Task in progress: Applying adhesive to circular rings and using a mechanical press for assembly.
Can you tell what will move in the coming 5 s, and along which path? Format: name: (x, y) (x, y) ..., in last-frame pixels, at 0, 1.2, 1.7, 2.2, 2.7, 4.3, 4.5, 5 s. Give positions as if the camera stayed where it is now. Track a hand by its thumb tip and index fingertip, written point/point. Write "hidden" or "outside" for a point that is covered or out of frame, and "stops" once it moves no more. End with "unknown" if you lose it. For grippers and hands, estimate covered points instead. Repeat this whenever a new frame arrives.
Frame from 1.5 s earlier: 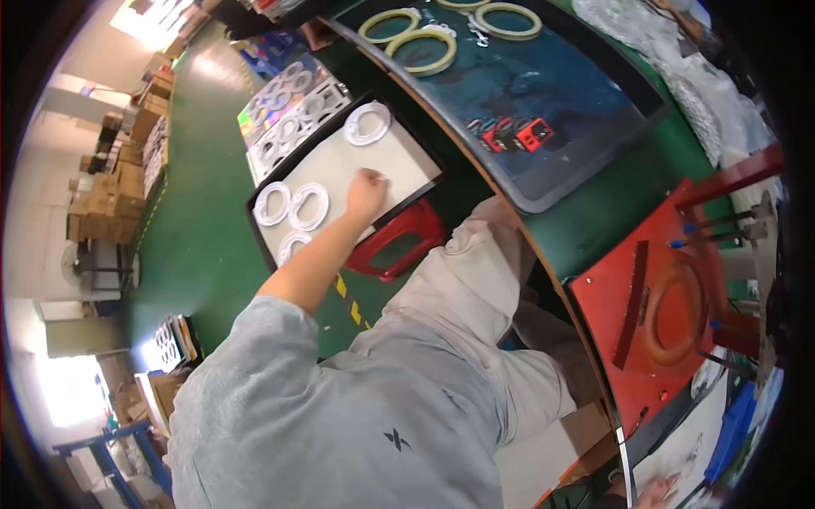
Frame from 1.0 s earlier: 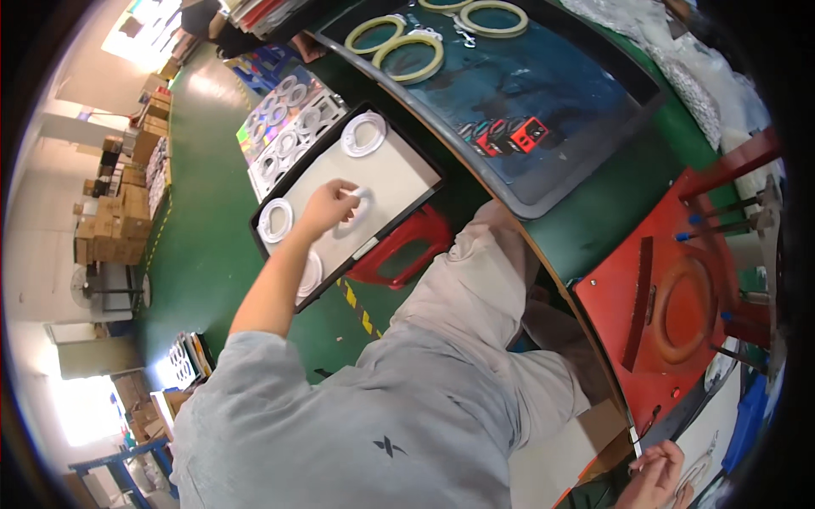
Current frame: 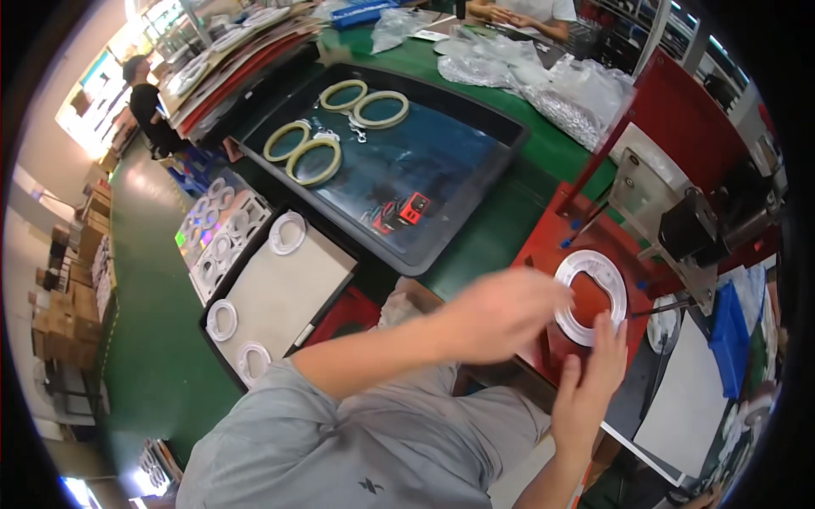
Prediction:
yellowish toothed ring with metal clasp: (315, 162) (367, 182) (395, 372) (453, 382) (538, 402) (530, 365) (520, 377) (577, 424)
black adhesive brush: hidden (652, 375) (652, 375) (652, 375) (652, 375) (674, 340) (679, 363) (630, 413)
left hand: (540, 313)/(563, 297) (350, 182)/(320, 177) (413, 340)/(399, 360) (447, 351)/(439, 352) (484, 376)/(504, 371) (489, 348)/(505, 331) (481, 349)/(494, 333) (542, 377)/(571, 360)
right hand: (570, 359)/(599, 323) (422, 397)/(422, 385) (366, 408)/(371, 394) (476, 406)/(462, 417) (597, 411)/(558, 430) (673, 359)/(671, 360) (677, 388)/(669, 385) (633, 442)/(630, 424)

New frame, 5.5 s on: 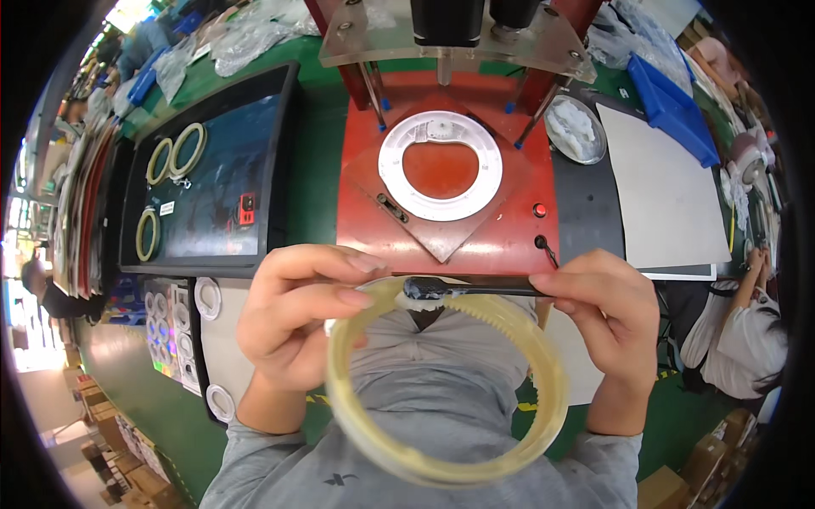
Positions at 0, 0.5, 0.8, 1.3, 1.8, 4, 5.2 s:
yellowish toothed ring with metal clasp: (446, 380) (447, 365) (433, 331) (406, 316) (457, 204) (436, 137) (455, 143)
black adhesive brush: (481, 289) (541, 386) (553, 321) (601, 179) (606, 195) stops
press head with black motor and clear plate: (447, 20) (447, 20) (447, 20) (447, 20) (447, 20) (457, 53) (457, 57)
left hand: (371, 322)/(364, 296) (393, 364)/(415, 360) (379, 352)/(399, 340) (331, 306)/(341, 280) (399, 205)/(382, 190) (478, 163)/(440, 130) (363, 215)/(346, 182)
right hand: (559, 308)/(541, 279) (622, 397)/(604, 368) (626, 307)/(598, 309) (614, 209)/(616, 197) (439, 264)/(453, 221) (653, 55)/(645, 46) (558, 226)/(556, 193)

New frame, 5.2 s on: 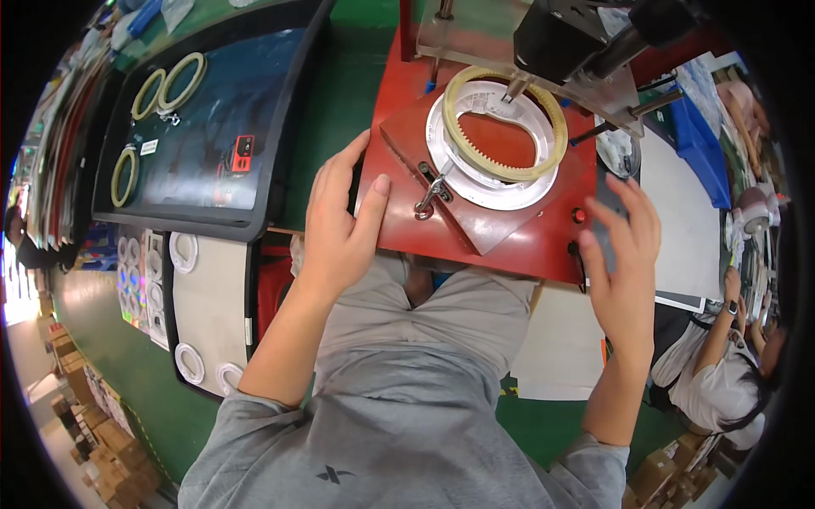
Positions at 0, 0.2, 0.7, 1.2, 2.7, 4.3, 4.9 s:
yellowish toothed ring with metal clasp: (504, 123) (504, 123) (502, 123) (501, 122) (501, 141) (495, 146) (491, 137)
press head with black motor and clear plate: (556, 41) (556, 41) (556, 41) (556, 41) (556, 41) (556, 41) (577, 15)
left hand: (384, 181)/(368, 139) (387, 180)/(369, 137) (465, 183)/(472, 174) (448, 186)/(450, 174) (429, 189)/(438, 162) (453, 133)/(443, 106) (454, 123)/(428, 108)
right hand: (590, 236)/(596, 202) (579, 204)/(582, 173) (535, 184)/(531, 163) (520, 184)/(522, 164) (504, 205)/(502, 181) (590, 178)/(618, 135) unknown

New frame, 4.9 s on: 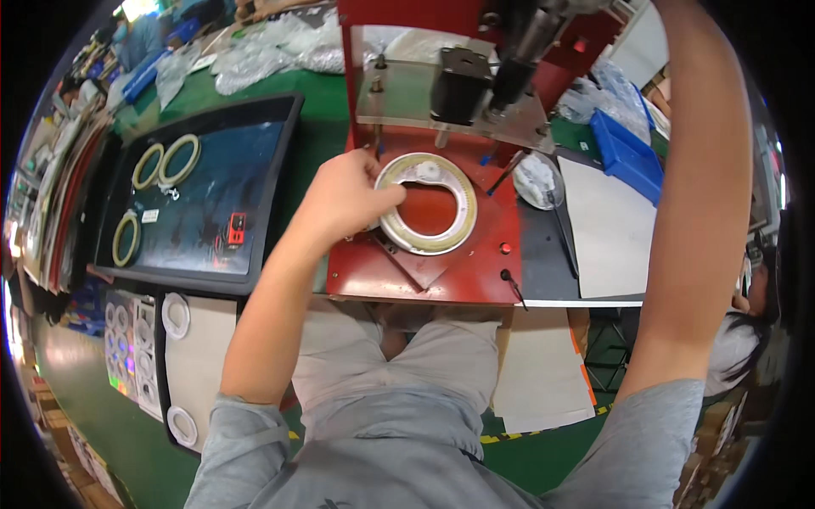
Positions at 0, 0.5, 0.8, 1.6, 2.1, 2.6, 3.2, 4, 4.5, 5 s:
white plastic ring housing: (427, 204) (407, 250) (406, 243) (442, 258) (421, 248) (472, 273) (650, 257) (653, 265) hidden hidden
yellowish toothed ring with metal clasp: (427, 202) (401, 251) (405, 242) (442, 258) (420, 247) (478, 273) (650, 256) (653, 265) hidden hidden
press head with black motor and clear plate: (457, 99) (463, 77) (463, 77) (463, 77) (463, 77) (463, 77) (463, 77) hidden hidden hidden
left hand: (394, 196)/(375, 187) (366, 268)/(375, 261) (403, 293)/(401, 272) (420, 301)/(419, 284) (380, 296)/(389, 277) (422, 316)/(420, 301) outside (429, 496)/(467, 484) (425, 495)/(463, 491) (444, 473)/(472, 473)

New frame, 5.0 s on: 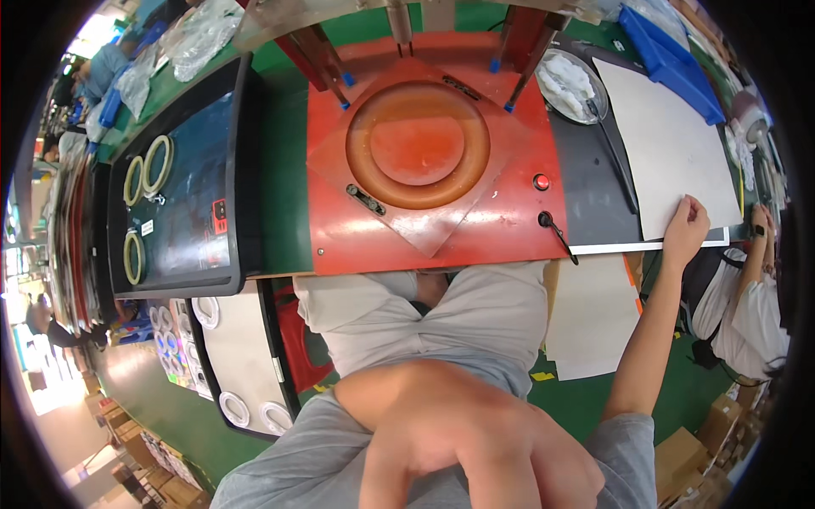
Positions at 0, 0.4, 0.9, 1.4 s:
left hand: outside outside outside (340, 338)/(349, 338)

